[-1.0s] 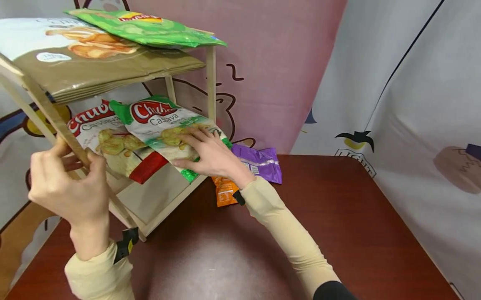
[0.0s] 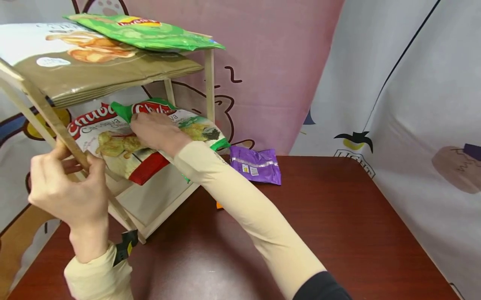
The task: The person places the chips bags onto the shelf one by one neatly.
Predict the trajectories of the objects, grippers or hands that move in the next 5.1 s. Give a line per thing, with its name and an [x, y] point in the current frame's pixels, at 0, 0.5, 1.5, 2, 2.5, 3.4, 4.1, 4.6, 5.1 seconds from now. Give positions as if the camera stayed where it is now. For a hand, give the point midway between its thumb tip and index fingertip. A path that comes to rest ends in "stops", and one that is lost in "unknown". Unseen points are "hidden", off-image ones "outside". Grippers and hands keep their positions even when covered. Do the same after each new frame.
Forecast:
green and white Chuba cassava chips bag: [174, 133] [173, 120] [165, 118] [162, 121] stops
small orange corn chips bag: [219, 205] [219, 205] [219, 205] [219, 205] [219, 205] [219, 205] [226, 188] stops
left hand: [76, 148] [76, 148] [77, 148] [77, 148] [76, 148] [77, 151] [79, 149] [87, 159] [88, 160]
right hand: [142, 127] [136, 94] [142, 131] [154, 145] [177, 153] [215, 150] [228, 195] stops

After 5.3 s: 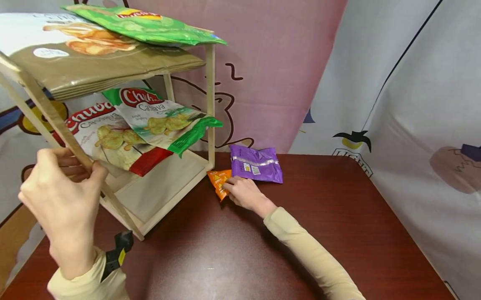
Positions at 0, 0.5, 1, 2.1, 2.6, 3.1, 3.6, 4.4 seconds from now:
small orange corn chips bag: [227, 183] [226, 183] [228, 187] [227, 190] [215, 183] [193, 188] [174, 193] [146, 198]
right hand: [233, 192] [233, 181] [247, 183] [248, 185] [237, 180] [214, 183] [194, 183] [167, 185]

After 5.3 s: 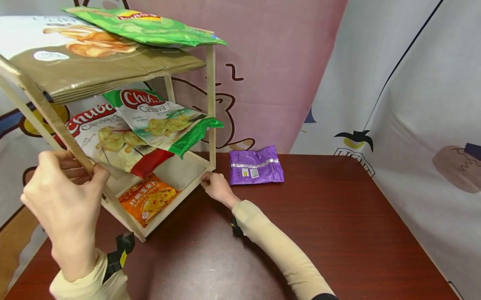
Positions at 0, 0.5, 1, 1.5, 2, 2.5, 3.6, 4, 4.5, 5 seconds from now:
purple Krax chips bag: [256, 167] [256, 167] [253, 165] [253, 164] [251, 165] [253, 163] [253, 173] [248, 176] [246, 182] [246, 180]
right hand: [206, 181] [241, 179] [254, 179] [262, 176] [264, 169] [269, 161] [255, 176] [255, 185] [266, 185] [270, 178]

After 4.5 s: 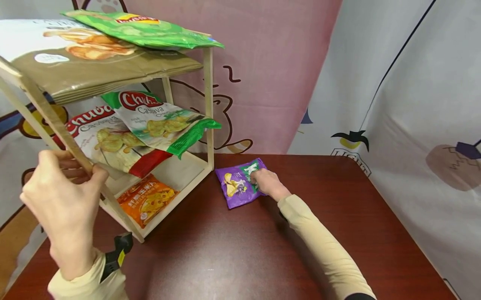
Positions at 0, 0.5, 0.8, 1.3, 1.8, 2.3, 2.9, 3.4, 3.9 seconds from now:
purple Krax chips bag: [243, 182] [244, 180] [241, 183] [251, 196] [252, 195] [249, 194] [231, 188] [208, 189] [190, 181]
right hand: [263, 185] [267, 178] [263, 181] [259, 177] [271, 189] [270, 189] [254, 179] [231, 178] [212, 170]

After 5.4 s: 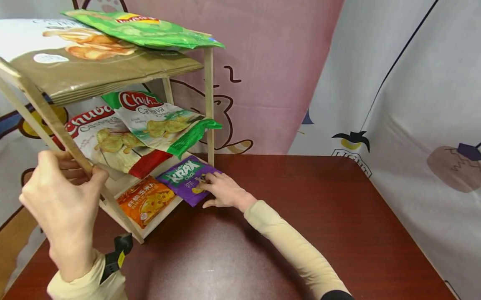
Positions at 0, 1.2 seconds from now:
purple Krax chips bag: [189, 179] [178, 170]
right hand: [205, 197] [193, 182]

